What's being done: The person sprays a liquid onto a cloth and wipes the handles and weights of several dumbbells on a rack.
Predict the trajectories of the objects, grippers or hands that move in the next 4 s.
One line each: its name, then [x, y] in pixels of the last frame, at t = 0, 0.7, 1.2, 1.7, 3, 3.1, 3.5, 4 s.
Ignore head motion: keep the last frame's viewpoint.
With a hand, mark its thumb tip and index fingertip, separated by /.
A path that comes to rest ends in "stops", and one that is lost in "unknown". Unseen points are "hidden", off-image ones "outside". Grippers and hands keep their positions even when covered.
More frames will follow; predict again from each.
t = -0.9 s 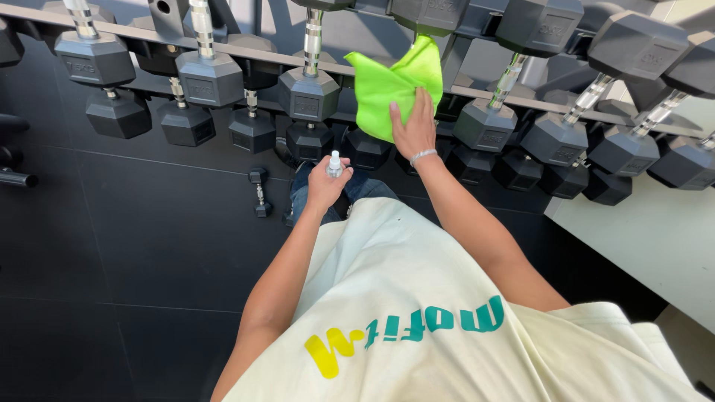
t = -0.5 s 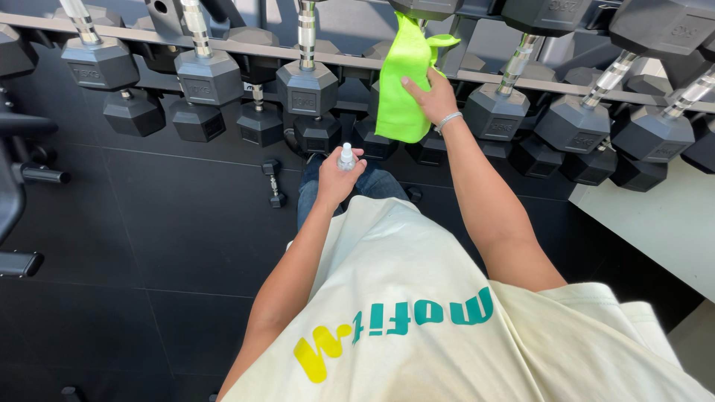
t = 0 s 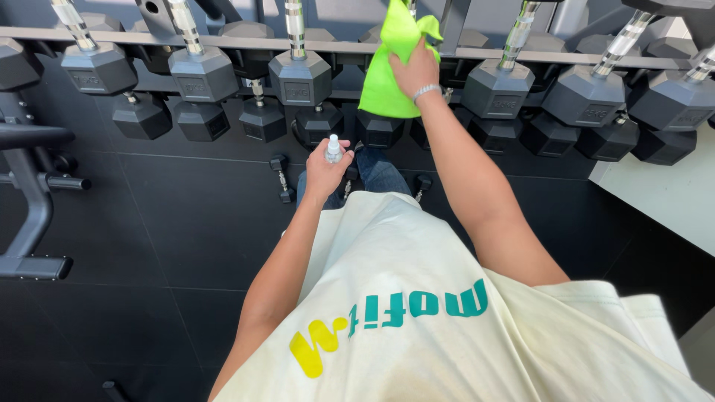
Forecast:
bright green cloth: [395, 61] [394, 52] [431, 83] [449, 94] [481, 66] [469, 68] [447, 68] [388, 145]
small white spray bottle: [333, 151] [322, 150] [306, 150] [300, 155] [302, 154] [303, 149] [323, 150] [373, 149]
left hand: [350, 154]/[344, 148] [341, 156]/[338, 146] [322, 161]/[319, 155] [318, 161]/[309, 160] [322, 156]/[313, 155] [321, 157]/[313, 156] [340, 157]/[335, 153] [389, 158]/[386, 134]
right hand: [394, 59]/[408, 42] [377, 81]/[387, 66] [457, 61]/[455, 57] [467, 85]/[459, 64] [434, 65]/[476, 62] [440, 51]/[471, 52] [432, 55]/[444, 66] [417, 121]/[399, 116]

